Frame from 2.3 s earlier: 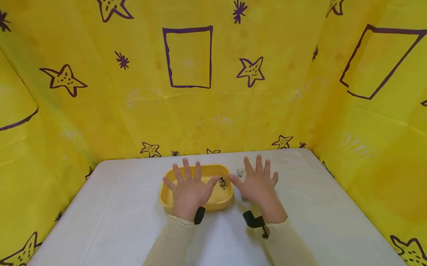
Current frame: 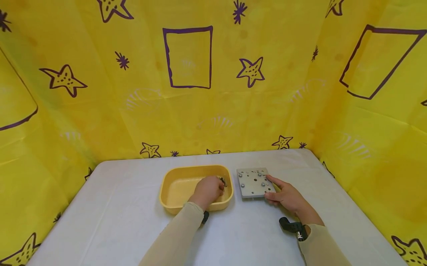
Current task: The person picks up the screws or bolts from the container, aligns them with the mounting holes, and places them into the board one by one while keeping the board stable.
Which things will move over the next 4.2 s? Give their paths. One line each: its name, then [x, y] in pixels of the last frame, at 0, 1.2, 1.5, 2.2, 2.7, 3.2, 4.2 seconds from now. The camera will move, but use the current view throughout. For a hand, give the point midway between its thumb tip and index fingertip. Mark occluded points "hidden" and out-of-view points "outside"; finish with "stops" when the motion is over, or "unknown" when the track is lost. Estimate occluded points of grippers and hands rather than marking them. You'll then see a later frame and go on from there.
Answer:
small silver screw: hidden [228, 176] [236, 174] [251, 186] [252, 190] stops
left hand: [221, 193] [226, 174] [234, 173] [250, 184] [252, 190] [252, 189] [223, 187]

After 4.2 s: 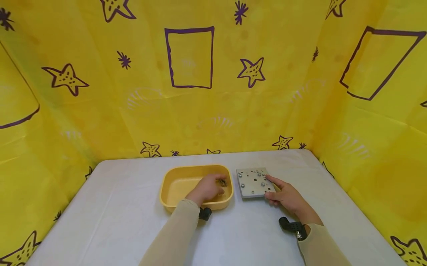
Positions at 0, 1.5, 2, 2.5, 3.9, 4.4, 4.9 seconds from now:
thick silver bolt: hidden hidden [222, 184] [228, 176] [254, 175] stops
left hand: [223, 186] [222, 193] [223, 190] [228, 175] [253, 176] [254, 178] [255, 174]

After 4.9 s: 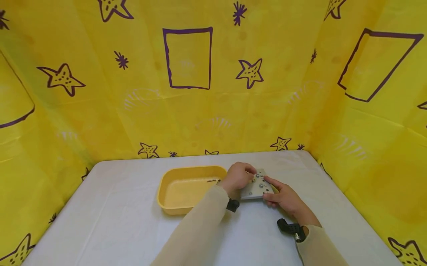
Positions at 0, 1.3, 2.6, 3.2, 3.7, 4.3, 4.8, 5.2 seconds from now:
slim silver screw: hidden [217, 185] [215, 185] [218, 177] [227, 175] [256, 183] [262, 188] [263, 189]
left hand: [253, 175] [217, 189] [213, 190] [216, 180] [227, 176] [257, 183] [261, 189] [263, 189]

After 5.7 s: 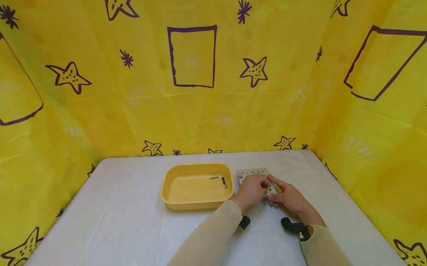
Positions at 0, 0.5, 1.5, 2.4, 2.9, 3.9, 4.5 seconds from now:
silver socket screw: [225, 186] [225, 186] [225, 186] [225, 186] [224, 186] [226, 184] [224, 169]
left hand: [267, 190] [267, 189] [225, 181] [224, 189] [223, 190] [225, 188] [222, 168]

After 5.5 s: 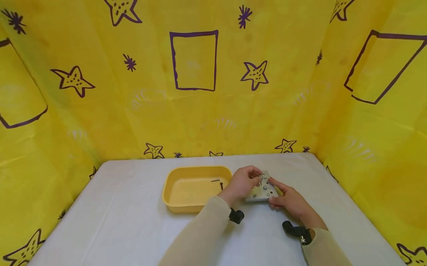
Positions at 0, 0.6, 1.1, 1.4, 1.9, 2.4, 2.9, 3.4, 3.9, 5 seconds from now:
silver socket screw: [260, 180] [269, 188] [270, 191] [271, 192] stops
left hand: [261, 178] [271, 185] [272, 186] [273, 188] [267, 181] [229, 168] [220, 179] [222, 188] [220, 192] [222, 185]

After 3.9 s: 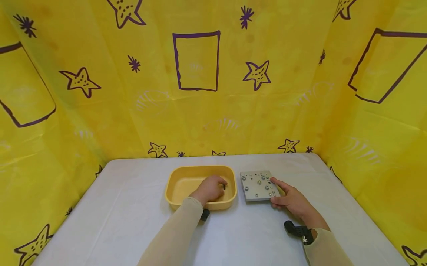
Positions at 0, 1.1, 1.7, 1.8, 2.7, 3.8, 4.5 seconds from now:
black bolt: [224, 187] [223, 181] [236, 174] [241, 173] hidden [270, 181] hidden
left hand: [222, 191] [224, 184] [236, 176] [242, 175] [263, 176] [269, 180] [271, 184]

